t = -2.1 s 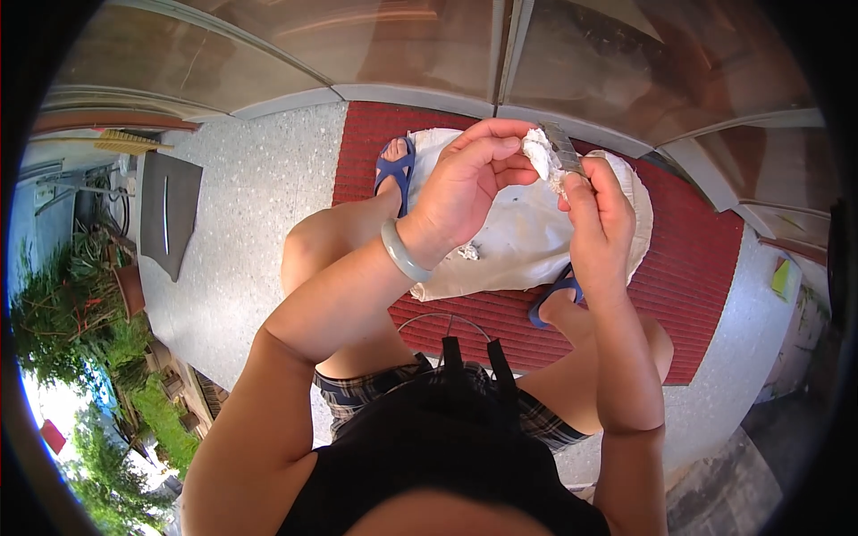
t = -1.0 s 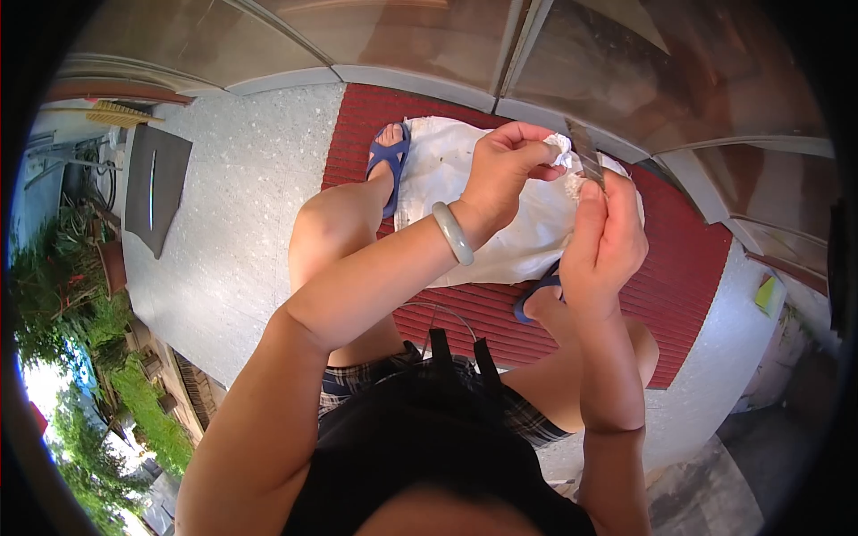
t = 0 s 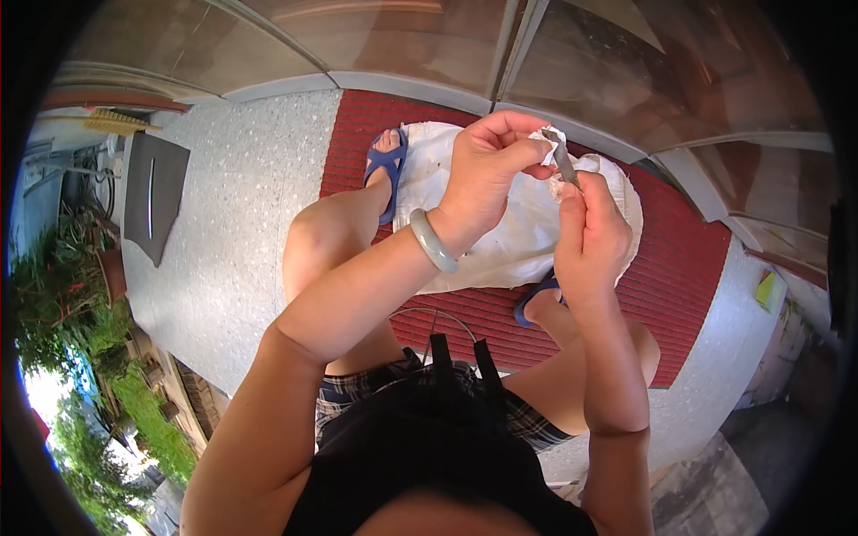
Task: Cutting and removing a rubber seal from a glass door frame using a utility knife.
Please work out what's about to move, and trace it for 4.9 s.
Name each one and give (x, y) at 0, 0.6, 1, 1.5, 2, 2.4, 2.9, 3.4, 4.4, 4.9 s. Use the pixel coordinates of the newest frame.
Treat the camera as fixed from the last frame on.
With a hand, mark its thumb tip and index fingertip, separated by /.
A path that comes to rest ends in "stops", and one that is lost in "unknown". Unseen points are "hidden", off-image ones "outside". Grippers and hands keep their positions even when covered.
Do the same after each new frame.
knife blade with white wrapped handle: (566, 167) (586, 166) (571, 163) (561, 168) (587, 164) (582, 159) (578, 158) (569, 161) (607, 169) (601, 167)
crumpled white tissue wad: (547, 143) (549, 138) (546, 133) (539, 141) (539, 128) (548, 122) (547, 120) (536, 125) (554, 128) (563, 130)
left hand: (543, 144)/(548, 126) (537, 143)/(547, 113) (537, 141)/(546, 112) (538, 141)/(542, 127) (526, 129)/(534, 108) (532, 126)/(543, 101) (524, 133)/(541, 98) (537, 138)/(539, 109) (545, 135)/(553, 108) (553, 141)/(562, 112)
right hand: (570, 191)/(570, 185) (591, 189)/(586, 186) (577, 189)/(577, 183) (570, 195)/(569, 190) (592, 181)/(583, 192) (586, 181)/(576, 189) (583, 183)/(575, 185) (576, 184)/(574, 184) (606, 192)/(607, 212) (605, 187)/(602, 210)

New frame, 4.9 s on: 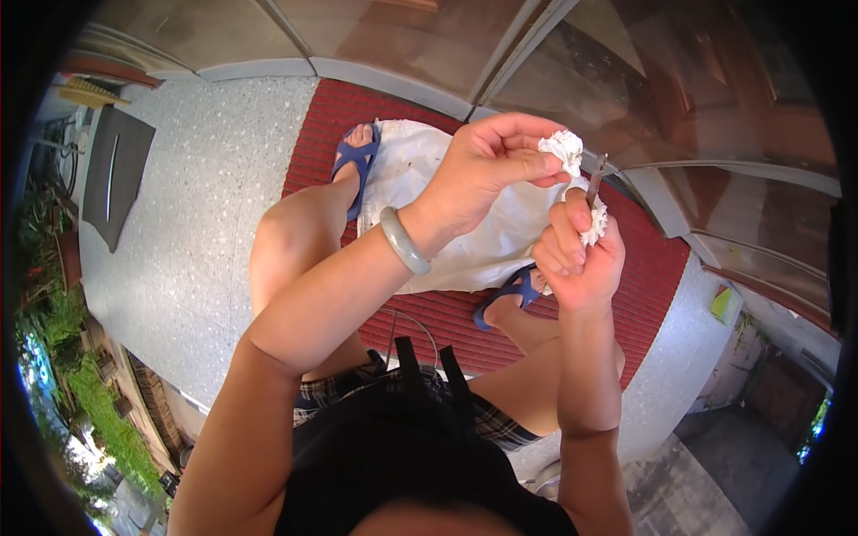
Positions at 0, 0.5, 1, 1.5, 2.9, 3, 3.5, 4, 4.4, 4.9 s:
knife blade with white wrapped handle: (594, 189) (585, 188) (574, 190) (652, 172) (552, 201) (551, 203) (559, 213) (552, 219) (565, 235) (592, 217)
crumpled white tissue wad: (563, 150) (560, 159) (547, 163) (539, 185) (531, 176) (528, 178) (526, 187) (519, 194) (467, 129) (452, 217)
left hand: (552, 159)/(563, 132) (554, 172)/(565, 140) (553, 169)/(560, 151) (544, 187)/(546, 175) (520, 182)/(540, 166) (520, 186)/(539, 171) (521, 197)/(539, 182) (511, 204)/(532, 174) (473, 146)/(475, 109) (456, 231)/(454, 216)
right hand: (595, 207)/(591, 229) (589, 203)/(578, 208) (575, 206)/(564, 219) (645, 187)/(637, 185) (568, 208)/(569, 195) (565, 209)/(567, 197) (571, 218)/(581, 197) (556, 230)/(561, 209) (576, 244)/(581, 224) (600, 225)/(604, 207)

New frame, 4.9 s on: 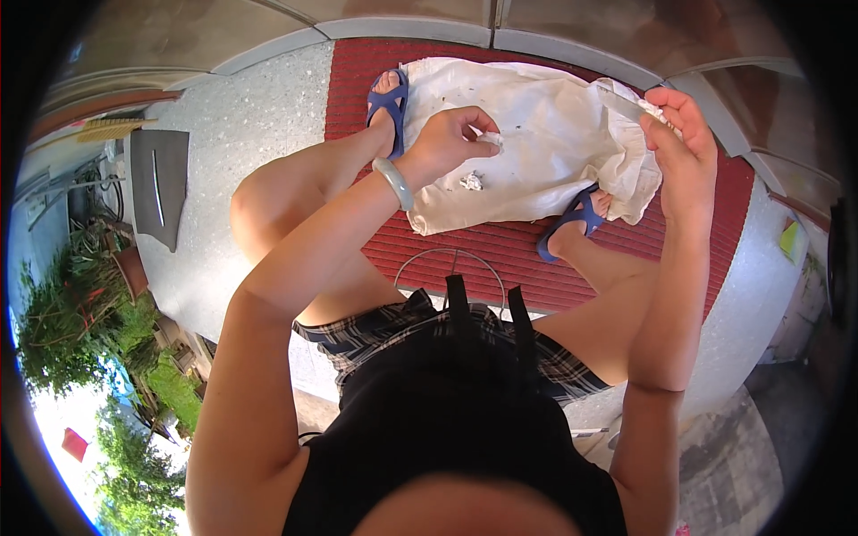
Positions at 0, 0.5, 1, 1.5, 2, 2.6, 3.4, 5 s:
knife blade with white wrapped handle: (635, 111) (661, 89) (635, 78) (652, 83) (681, 142) (685, 128) (626, 114) hidden
crumpled white tissue wad: (491, 139) (497, 158) (503, 175) (508, 191) (508, 191) (508, 191) hidden hidden
clear plastic door curtain panel with grey edging: (405, 13) (405, 13) (405, 13) (405, 13) (405, 13) (405, 13) outside hidden
left hand: (496, 152)/(492, 138) (498, 172)/(493, 150) (526, 203)/(529, 148) (345, 165)/(426, 100) (363, 195)/(394, 178) outside outside outside
right hand: (646, 119)/(647, 100) (656, 96)/(658, 76) (644, 86)/(647, 69) (656, 90)/(662, 77) (679, 151)/(687, 140) (685, 134)/(681, 140) (632, 121)/(627, 131) unknown

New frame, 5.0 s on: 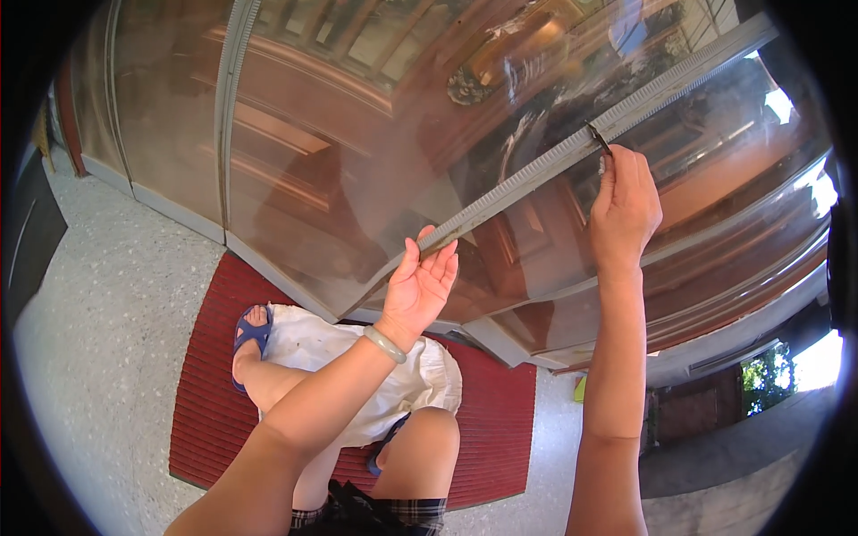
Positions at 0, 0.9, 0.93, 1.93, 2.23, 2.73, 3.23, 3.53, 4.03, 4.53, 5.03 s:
knife blade with white wrapped handle: (602, 142) (575, 157) (566, 162) (508, 210) (484, 222) (489, 226) (480, 229) (485, 233) (494, 236) (476, 245) (483, 242)
clear plastic door curtain panel with grey edging: (382, 154) (369, 162) (367, 162) (352, 203) (350, 206) (348, 214) (347, 219) (347, 220) stops
right hand: (609, 161)/(611, 151) (581, 173)/(581, 165) (573, 175)/(573, 167) (512, 230)/(510, 213) (496, 241)/(490, 225) (491, 241)/(489, 230) (488, 247)/(485, 237) (492, 247)/(488, 234) (502, 249)/(500, 235) (490, 261)/(480, 244) (489, 256)/(481, 245)

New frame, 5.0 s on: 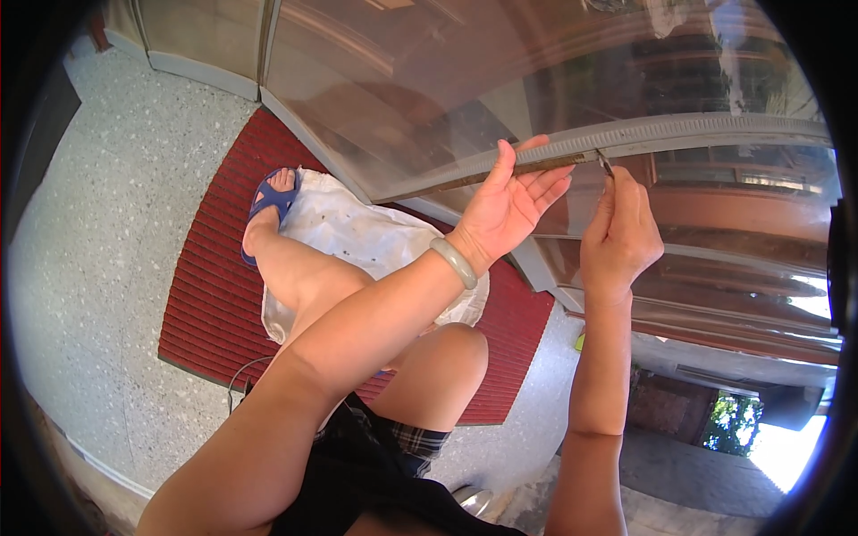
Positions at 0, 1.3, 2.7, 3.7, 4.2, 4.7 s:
knife blade with white wrapped handle: (606, 166) (584, 156) (568, 157) (533, 171) (582, 164) (570, 167)
clear plastic door curtain panel with grey edging: (432, 83) (429, 98) (427, 97) (420, 101) (412, 107) (400, 116)
left hand: (499, 139)/(541, 137) (497, 141)/(530, 136) (499, 144)/(526, 137) (505, 149)/(535, 139) (486, 154)/(518, 144) (492, 152)/(521, 143)
right hand: (606, 185)/(605, 169) (585, 173)/(587, 161) (571, 175)/(574, 167) (544, 188)/(542, 179) (582, 177)/(584, 169) (569, 180)/(572, 173)

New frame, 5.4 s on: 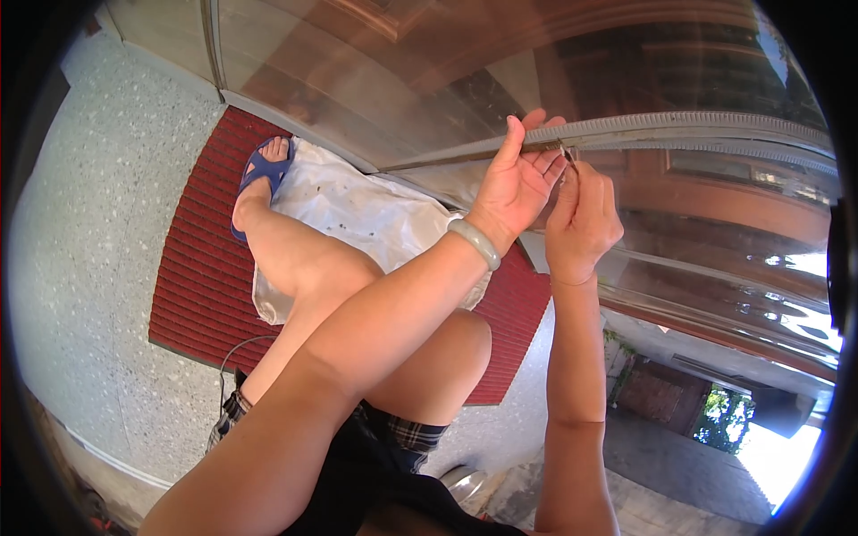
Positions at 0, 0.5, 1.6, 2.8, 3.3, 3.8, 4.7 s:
knife blade with white wrapped handle: (568, 157) (572, 150) (556, 143) (585, 146) (568, 172) (567, 157) (524, 148)
clear plastic door curtain panel with grey edging: (409, 78) (408, 85) (407, 87) (420, 52) (415, 55) (400, 73) (399, 81)
left hand: (506, 118)/(539, 113) (507, 115)/(538, 116) (512, 112)/(542, 119) (507, 115)/(536, 120) (499, 123)/(531, 126) (494, 124)/(520, 128) (503, 121)/(535, 136)
right hand: (569, 169)/(572, 163) (575, 160)/(577, 150) (558, 158)/(561, 150) (587, 164)/(594, 153) (567, 187)/(571, 177) (565, 168)/(570, 160) (538, 166)/(539, 163)

